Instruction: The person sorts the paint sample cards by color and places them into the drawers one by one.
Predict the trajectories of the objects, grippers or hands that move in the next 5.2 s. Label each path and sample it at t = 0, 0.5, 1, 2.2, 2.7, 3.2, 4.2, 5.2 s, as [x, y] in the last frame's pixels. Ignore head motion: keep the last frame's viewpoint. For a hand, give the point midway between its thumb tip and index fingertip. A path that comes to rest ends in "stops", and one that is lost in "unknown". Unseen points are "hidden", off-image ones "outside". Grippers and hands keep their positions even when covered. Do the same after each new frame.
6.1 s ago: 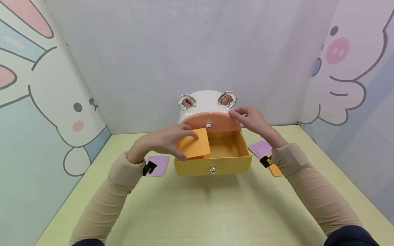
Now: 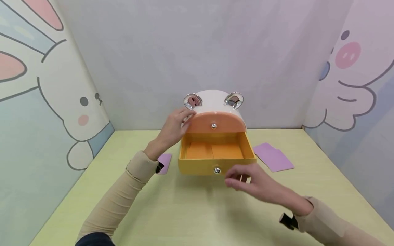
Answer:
yellow drawer: [217, 156] [217, 156] [217, 155] [216, 148] [215, 144] [214, 141] stops
gray drawer: hidden hidden hidden hidden [205, 156] [205, 156] [213, 154] [214, 159]
right hand: [227, 186] [212, 176] [212, 173] [212, 158] [211, 151] [210, 145] [210, 161] [211, 173]

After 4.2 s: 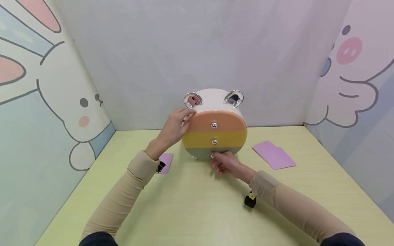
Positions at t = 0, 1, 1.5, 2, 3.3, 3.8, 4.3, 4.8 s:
gray drawer: [214, 153] [215, 158] [216, 163] [217, 165] stops
purple paint sample card: [278, 158] [278, 158] [278, 158] [278, 158] [277, 160] [275, 157] [270, 152] [266, 151]
right hand: [211, 160] [212, 172] [213, 182] [213, 187] [273, 154] [277, 160] [272, 153] [267, 154]

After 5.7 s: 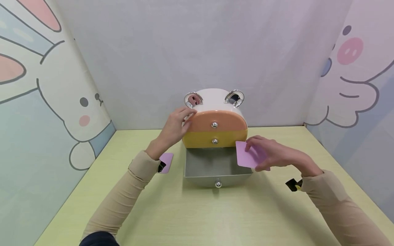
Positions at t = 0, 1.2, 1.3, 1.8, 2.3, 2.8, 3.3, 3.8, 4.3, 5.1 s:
purple paint sample card: [251, 155] [230, 161] [226, 167] [213, 167] stops
purple paint sample card: [266, 149] [266, 149] [266, 149] [266, 149] [267, 153] [263, 151] [263, 151] [267, 154] [262, 161] [238, 164]
right hand: [253, 162] [235, 167] [237, 164] [266, 147] [270, 155] [269, 152] [270, 152] [272, 155] [266, 159] [242, 163]

